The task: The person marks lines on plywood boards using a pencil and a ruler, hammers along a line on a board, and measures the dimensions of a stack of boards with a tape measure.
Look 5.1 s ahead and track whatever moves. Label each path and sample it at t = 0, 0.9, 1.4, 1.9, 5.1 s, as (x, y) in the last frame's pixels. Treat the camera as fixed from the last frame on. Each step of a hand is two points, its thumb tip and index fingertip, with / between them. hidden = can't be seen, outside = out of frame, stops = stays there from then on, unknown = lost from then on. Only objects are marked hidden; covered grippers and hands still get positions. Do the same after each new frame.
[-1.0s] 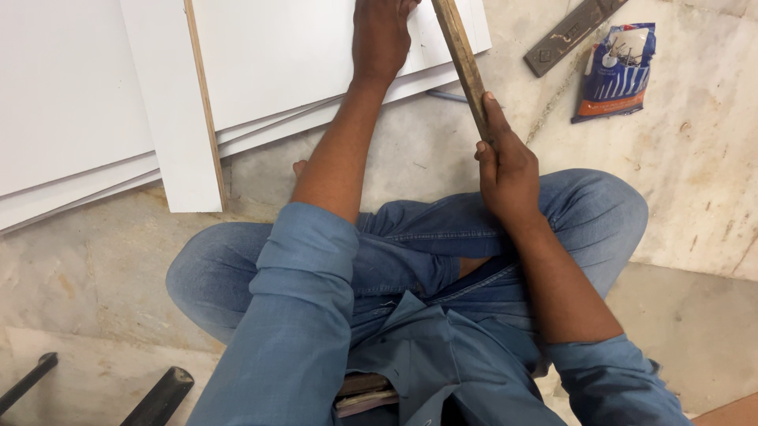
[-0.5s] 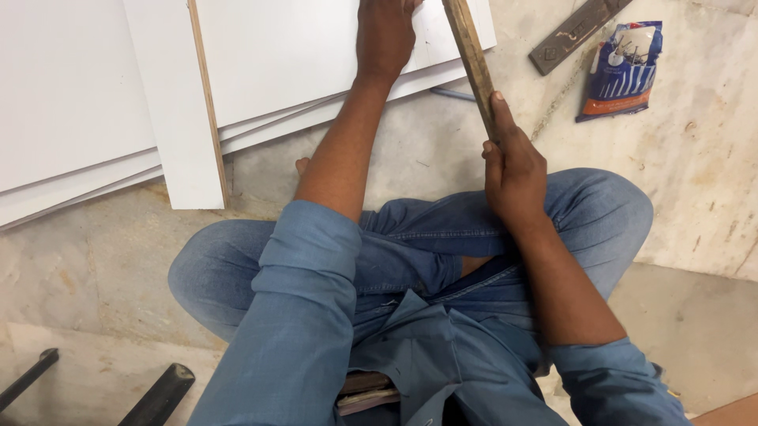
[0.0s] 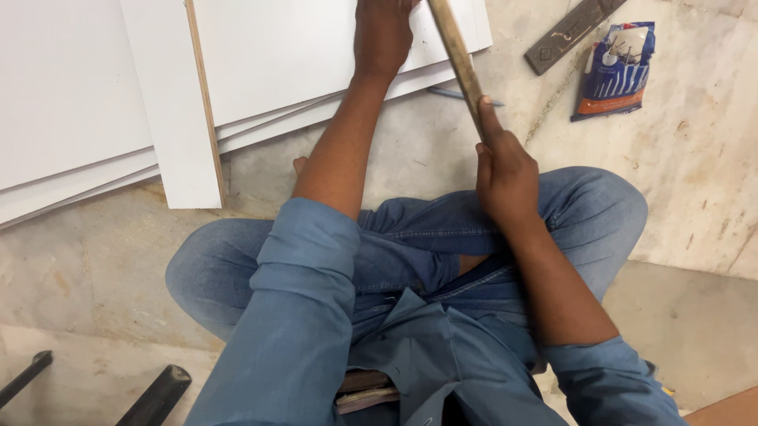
wooden-handled hammer: (458, 57) (462, 47) (464, 55) (478, 57) outside
left hand: outside outside (415, 4)/(412, 1) (410, 16)/outside unknown
right hand: (484, 147)/(490, 97) (484, 145)/(490, 96) (483, 146)/(490, 99) (492, 142)/(503, 92) outside

